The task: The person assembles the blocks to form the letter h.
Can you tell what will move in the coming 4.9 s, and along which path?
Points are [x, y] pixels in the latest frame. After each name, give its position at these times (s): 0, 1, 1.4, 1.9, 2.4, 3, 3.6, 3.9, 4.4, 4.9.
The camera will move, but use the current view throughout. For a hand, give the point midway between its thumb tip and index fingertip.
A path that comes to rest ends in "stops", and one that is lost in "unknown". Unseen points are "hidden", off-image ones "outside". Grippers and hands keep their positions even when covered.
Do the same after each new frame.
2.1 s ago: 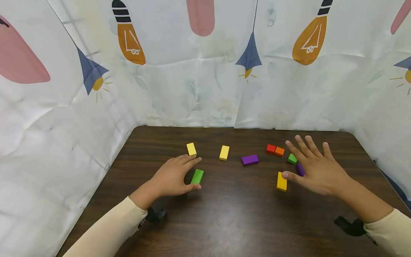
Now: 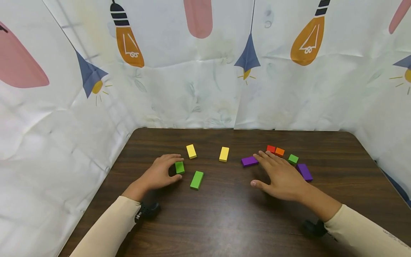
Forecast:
green rectangular block: [197, 180] [197, 180] [197, 180] [197, 180] [197, 180] [197, 180] [197, 180] [198, 181] [203, 188] [206, 199]
right hand: [248, 169] [221, 175] [211, 176] [203, 180] [195, 181] [189, 183] [190, 183] [192, 183] [197, 192] [201, 204]

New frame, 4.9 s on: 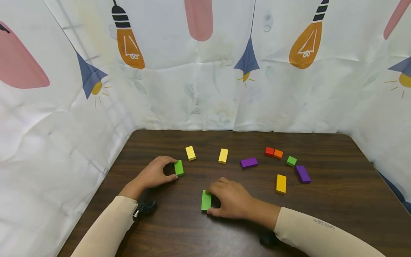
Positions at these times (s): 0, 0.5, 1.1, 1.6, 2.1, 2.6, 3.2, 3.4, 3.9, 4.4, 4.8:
green rectangular block: [206, 201] [207, 212] [207, 218] stops
green rectangular block: [179, 168] [179, 168] [179, 168] [179, 168] [185, 168] [194, 173] [204, 183] [206, 186] [208, 192] stops
left hand: [170, 170] [170, 170] [169, 170] [170, 170] [175, 170] [185, 175] [195, 185] [197, 188] [200, 194] stops
right hand: [200, 205] [201, 217] [201, 224] [201, 226] [205, 221] [209, 217] [211, 216] [211, 216] [210, 215] [208, 222] [206, 232]

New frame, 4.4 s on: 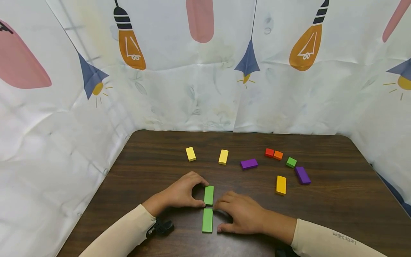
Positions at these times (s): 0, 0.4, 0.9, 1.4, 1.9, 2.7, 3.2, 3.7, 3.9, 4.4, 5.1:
left hand: [200, 197] [201, 197] [200, 198] [201, 197] [201, 197] [202, 207] [201, 220] stops
right hand: [208, 223] [206, 233] [207, 238] [207, 236] [207, 235] [220, 196] [223, 176] [221, 161] [220, 158] stops

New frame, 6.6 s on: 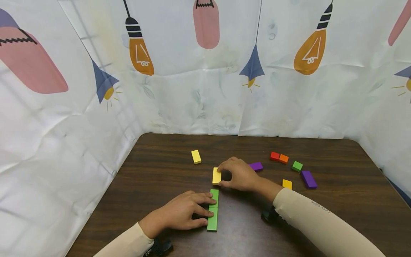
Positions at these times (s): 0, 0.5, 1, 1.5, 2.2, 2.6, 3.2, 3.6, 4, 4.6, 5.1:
light yellow rectangular block: [196, 157] [196, 157] [196, 157] [196, 157] [196, 157] [196, 157] [196, 157] [196, 157] [196, 157] [199, 156] [207, 156]
right hand: [212, 180] [210, 184] [210, 185] [211, 185] [208, 167] [203, 161] [194, 158] [190, 157] [189, 158] [191, 158] [200, 158]

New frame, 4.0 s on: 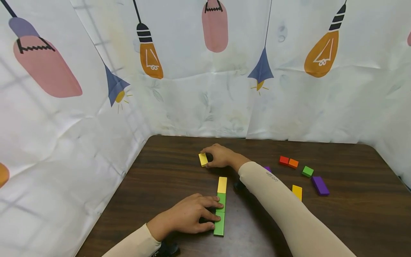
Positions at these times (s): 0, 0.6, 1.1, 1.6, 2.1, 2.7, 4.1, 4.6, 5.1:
light yellow rectangular block: [204, 160] [206, 159] [214, 159] [222, 161] [223, 165] [223, 168] stops
right hand: [196, 160] [198, 160] [208, 161] [215, 163] [217, 167] [217, 171] [216, 173] [219, 172] [232, 171]

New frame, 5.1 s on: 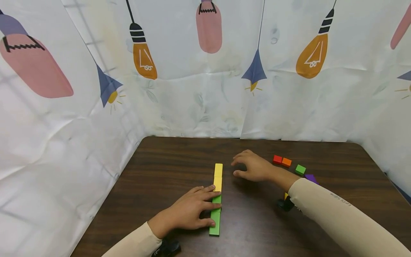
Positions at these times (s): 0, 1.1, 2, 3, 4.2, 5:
orange-yellow rectangular block: [286, 196] [286, 196] [286, 196] [289, 193] [268, 215] [258, 224]
right hand: [227, 171] [262, 168] [281, 182] [283, 198] [261, 221] [251, 231]

